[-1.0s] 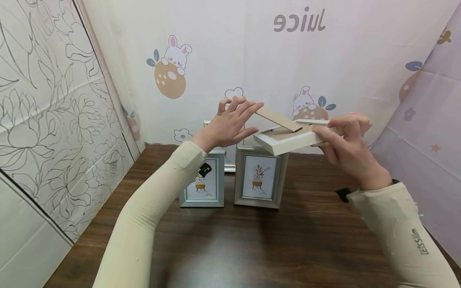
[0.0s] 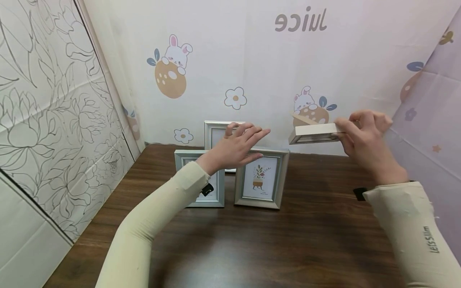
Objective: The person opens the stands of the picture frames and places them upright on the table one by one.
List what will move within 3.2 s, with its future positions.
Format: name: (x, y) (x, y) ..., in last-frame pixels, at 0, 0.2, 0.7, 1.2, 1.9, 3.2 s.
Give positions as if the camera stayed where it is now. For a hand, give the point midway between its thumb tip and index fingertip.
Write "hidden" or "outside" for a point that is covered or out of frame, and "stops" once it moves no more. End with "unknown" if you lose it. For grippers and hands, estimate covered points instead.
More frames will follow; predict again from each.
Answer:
cream picture frame: (319, 133) (322, 135) (326, 144) (332, 158) (328, 172) (318, 199)
left hand: (273, 144) (276, 149) (281, 151) (292, 152) (307, 148) (307, 171)
right hand: (346, 128) (347, 130) (351, 132) (352, 137) (347, 146) (336, 170)

